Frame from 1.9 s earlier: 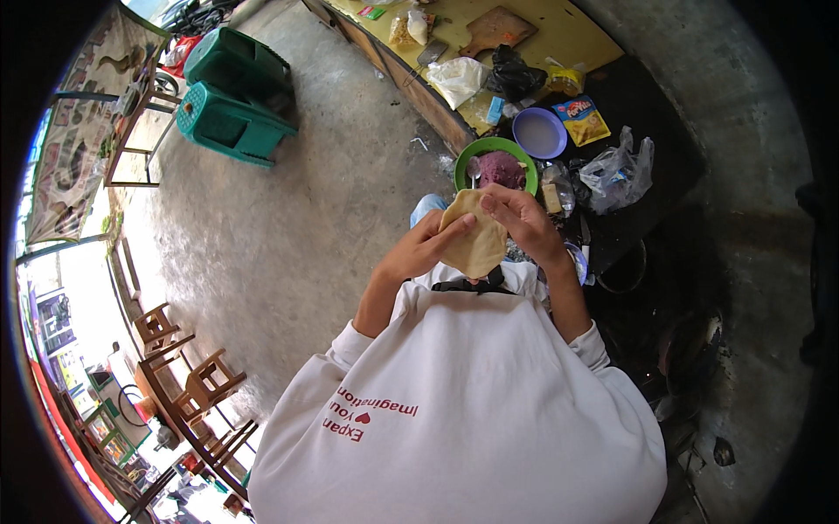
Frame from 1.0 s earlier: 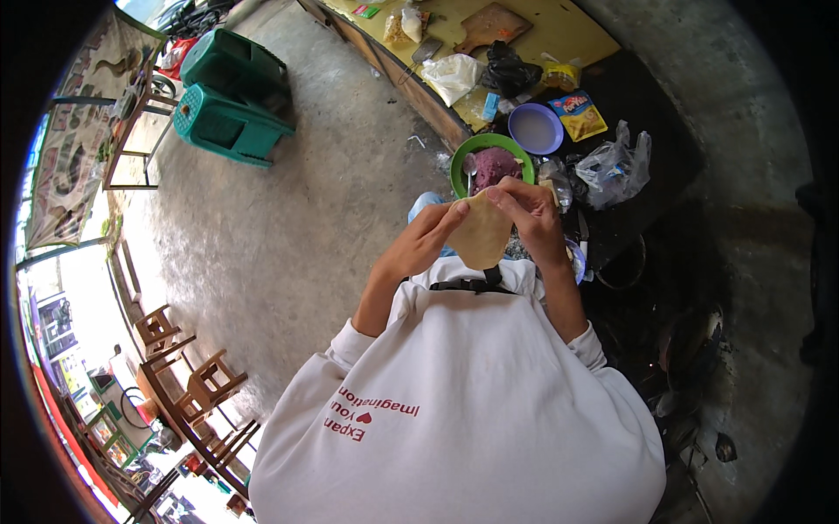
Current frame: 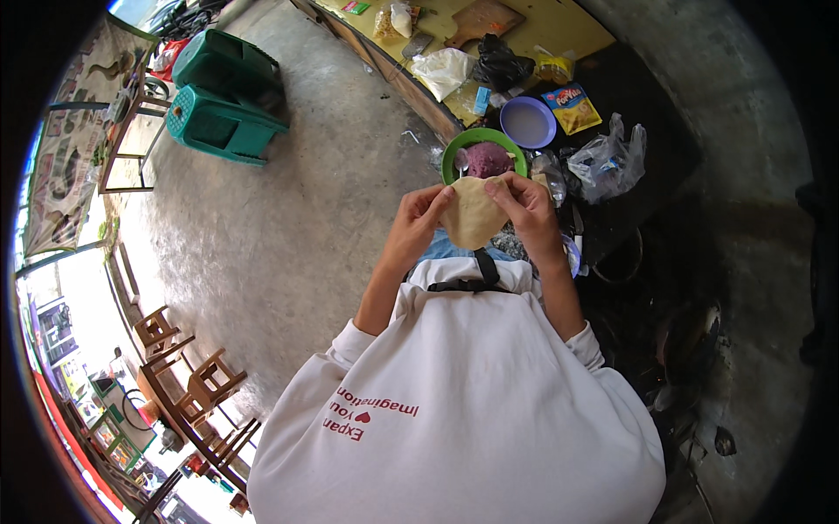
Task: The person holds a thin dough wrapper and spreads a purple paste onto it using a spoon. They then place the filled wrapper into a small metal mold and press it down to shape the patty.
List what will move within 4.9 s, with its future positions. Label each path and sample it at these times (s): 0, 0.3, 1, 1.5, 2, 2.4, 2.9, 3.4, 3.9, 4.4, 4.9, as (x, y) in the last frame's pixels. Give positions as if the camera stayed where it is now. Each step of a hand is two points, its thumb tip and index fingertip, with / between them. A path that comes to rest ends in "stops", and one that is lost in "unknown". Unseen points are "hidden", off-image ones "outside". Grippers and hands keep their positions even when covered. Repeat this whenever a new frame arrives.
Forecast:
round dough wrapper: (473, 214) (475, 223) (464, 202) (467, 209) (472, 231) (469, 248) (466, 255) (460, 246) (468, 229) (462, 221) (467, 221)
left hand: (452, 188)/(464, 206) (463, 195)/(472, 206) (462, 199)/(458, 179) (453, 182)/(461, 189) (465, 197)/(474, 201) (466, 207)/(475, 220) (467, 210)/(475, 225) (470, 227)/(469, 233) (459, 198)/(469, 216) (450, 191)/(455, 216) (451, 192)/(449, 220)
right hand: (491, 186)/(484, 196) (486, 194)/(475, 204) (488, 185)/(489, 212) (484, 190)/(488, 207) (485, 206)/(477, 221) (477, 216)/(481, 238) (471, 219)/(475, 238) (477, 218)/(483, 236) (480, 200)/(481, 222) (475, 205)/(470, 209) (475, 202)/(466, 206)

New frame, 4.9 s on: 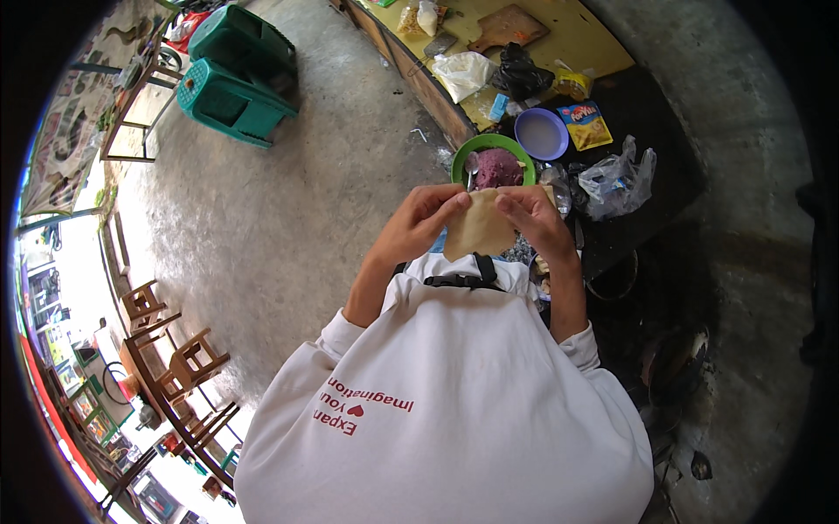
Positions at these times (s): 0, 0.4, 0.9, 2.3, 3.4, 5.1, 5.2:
round dough wrapper: (480, 224) (485, 224) (487, 223) (504, 196) (509, 190) (433, 163) (430, 162)
left hand: (468, 194)/(461, 220) (468, 201)/(476, 218) (468, 205)/(474, 212) (475, 208)/(489, 200) (469, 215)/(484, 199) (394, 137)/(443, 103) (386, 134)/(434, 98)
right hand: (490, 205)/(480, 209) (489, 203)/(483, 212) (490, 200)/(486, 203) (522, 174)/(511, 169) (529, 170)/(518, 162) (418, 214)/(434, 160) (408, 221)/(425, 161)

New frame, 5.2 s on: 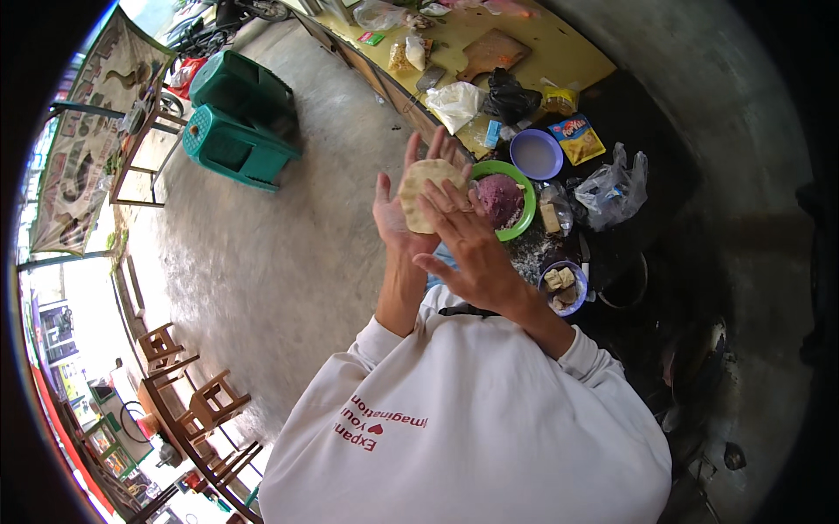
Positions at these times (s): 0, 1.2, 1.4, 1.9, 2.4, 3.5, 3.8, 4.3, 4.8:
round dough wrapper: (431, 195) (410, 249) (398, 256) (383, 267) (392, 240) (385, 208) (387, 201) (391, 197) (403, 196)
metal spoon: hidden (474, 206) (474, 206) (490, 194) (504, 192) (500, 203) (502, 205) (499, 207) (502, 201)
left hand: (389, 172)/(428, 134) (379, 234)/(409, 206) (366, 238)/(395, 211) (360, 255)/(377, 227) (370, 230)/(389, 207) (368, 191)/(389, 177) (369, 185)/(390, 171) (372, 181)/(394, 167) (384, 180)/(406, 165)
right hand: (416, 253)/(427, 195) (463, 234)/(467, 237) (469, 219)/(468, 224) (494, 210)/(484, 214) (511, 206)/(511, 197) (498, 231)/(504, 210) (500, 232)/(507, 212) (500, 228)/(502, 209) (503, 221)/(505, 205)

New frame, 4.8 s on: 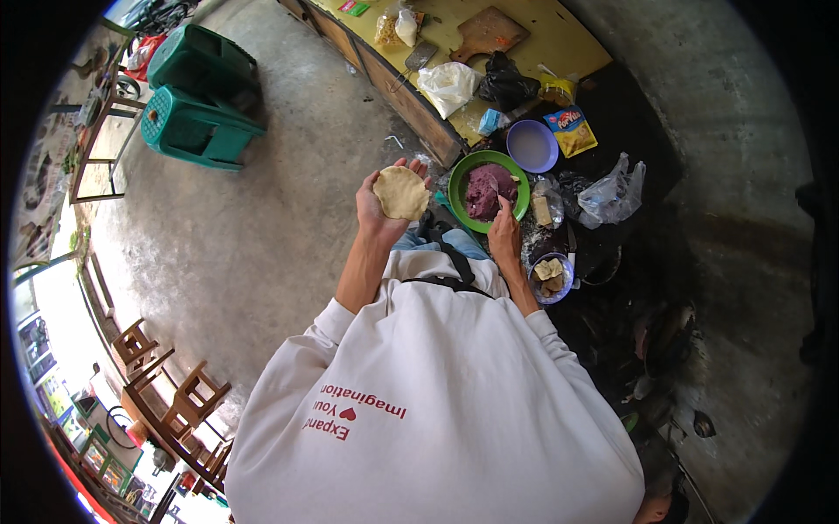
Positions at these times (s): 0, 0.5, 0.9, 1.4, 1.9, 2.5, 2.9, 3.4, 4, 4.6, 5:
round dough wrapper: (401, 193) (410, 214) (413, 224) (413, 223) (413, 218) (426, 182) (468, 178) (466, 178) (468, 191) (464, 187) (463, 183)
metal spoon: (497, 193) (492, 198) (488, 196) (476, 201) (474, 212) (499, 199) (494, 185) (496, 183) (493, 200) stops
dollop of purple paste: hidden hidden hidden hidden (466, 200) (493, 186) (466, 171) (468, 169) (471, 183) stops
left hand: (379, 175)/(405, 159) (389, 197)/(416, 178) (393, 216)/(416, 191) (395, 215)/(417, 190) (394, 209)/(416, 188) (409, 175)/(430, 157) (447, 165)/(473, 149) (444, 167)/(472, 147) (445, 177)/(470, 158) (439, 172)/(469, 154) (435, 168)/(465, 148)
right hand: (497, 214)/(500, 197) (494, 212)/(495, 196) (489, 211)/(490, 199) (477, 216)/(479, 207) (478, 226)/(473, 211) (507, 213)/(501, 200) (512, 212)/(506, 192) (521, 216)/(511, 194) (515, 227)/(508, 207) (503, 227)/(496, 210) (509, 225)/(500, 206)

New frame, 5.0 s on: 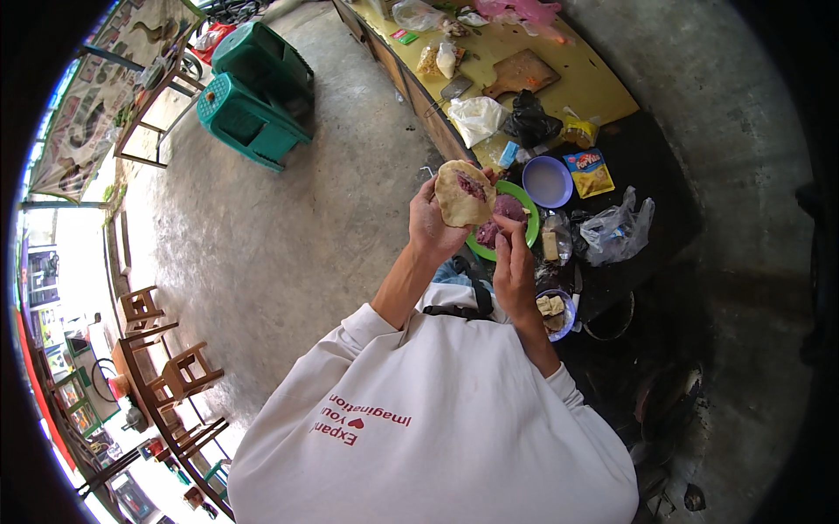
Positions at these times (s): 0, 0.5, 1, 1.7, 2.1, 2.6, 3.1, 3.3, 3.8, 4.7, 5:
round dough wrapper: (465, 194) (479, 196) (475, 208) (451, 201) (441, 197) (425, 198) (433, 199) (433, 200) (434, 195) (427, 187) (428, 184)
metal spoon: (489, 208) (495, 210) (491, 226) (478, 216) (458, 219) (451, 213) (453, 210) (454, 212) (459, 208) (436, 174) (441, 186)
dollop of purple paste: (471, 187) (477, 192) (474, 205) (462, 195) (440, 194) (434, 190) (435, 186) (433, 193) (431, 186) (425, 176) (425, 183)
left hand: (442, 177)/(471, 162) (458, 177)/(487, 162) (455, 186)/(487, 174) (417, 176)/(459, 170) (408, 171)/(453, 166) (410, 173)/(441, 171) (430, 186)/(450, 174) (414, 178)/(450, 170) (403, 169)/(444, 164) (402, 164)/(439, 151) (404, 165)/(441, 150)
right hand: (502, 236)/(496, 218) (511, 238)/(505, 221) (503, 251)/(499, 236) (481, 239)/(479, 234) (466, 236)/(465, 232) (459, 232)/(459, 226) (463, 231)/(464, 227) (462, 232)/(463, 228) (466, 233)/(465, 226) (453, 205)/(450, 184) (460, 214)/(454, 194)

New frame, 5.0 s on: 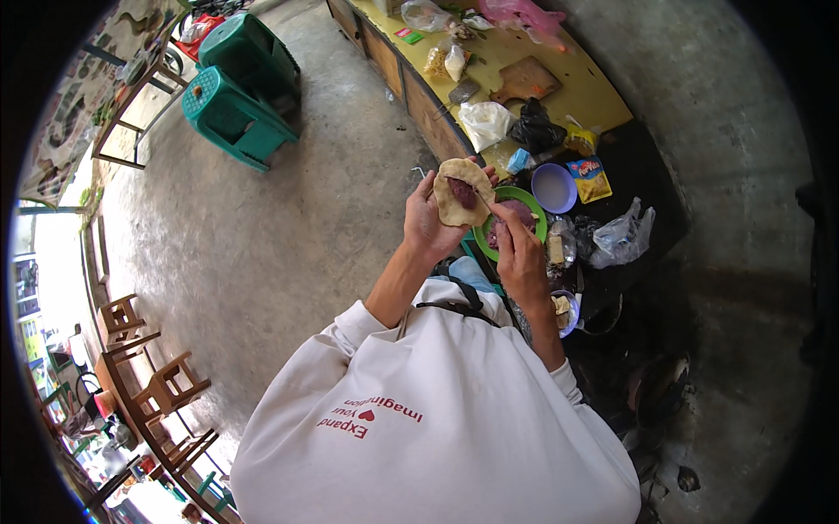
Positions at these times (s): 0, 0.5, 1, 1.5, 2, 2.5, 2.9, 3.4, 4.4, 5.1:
round dough wrapper: (463, 193) (475, 197) (485, 201) (484, 205) (481, 203) (477, 199) (475, 201) (465, 207) (464, 208) (473, 206)
metal spoon: (481, 196) (491, 203) (511, 194) (511, 210) (512, 200) (492, 202) (491, 203) (484, 216) (485, 209) (500, 205)
dollop of purple paste: (463, 193) (471, 192) (486, 195) (487, 196) (486, 194) (475, 196) (473, 198) (466, 202) (461, 201) (469, 200)
left hand: (439, 172)/(477, 159) (455, 180)/(489, 163) (463, 180)/(496, 169) (464, 182)/(497, 175) (461, 181)/(493, 171) (459, 181)/(494, 170) (454, 183)/(488, 170) (445, 190)/(478, 177) (446, 190)/(480, 175) (452, 184)/(488, 172)
right hand: (500, 225)/(493, 205) (509, 232)/(503, 213) (526, 231)/(523, 211) (521, 237)/(517, 212) (527, 235)/(522, 212) (511, 235)/(503, 212) (507, 239)/(501, 215) (494, 244)/(487, 223) (500, 241)/(494, 220) (512, 241)/(507, 218)

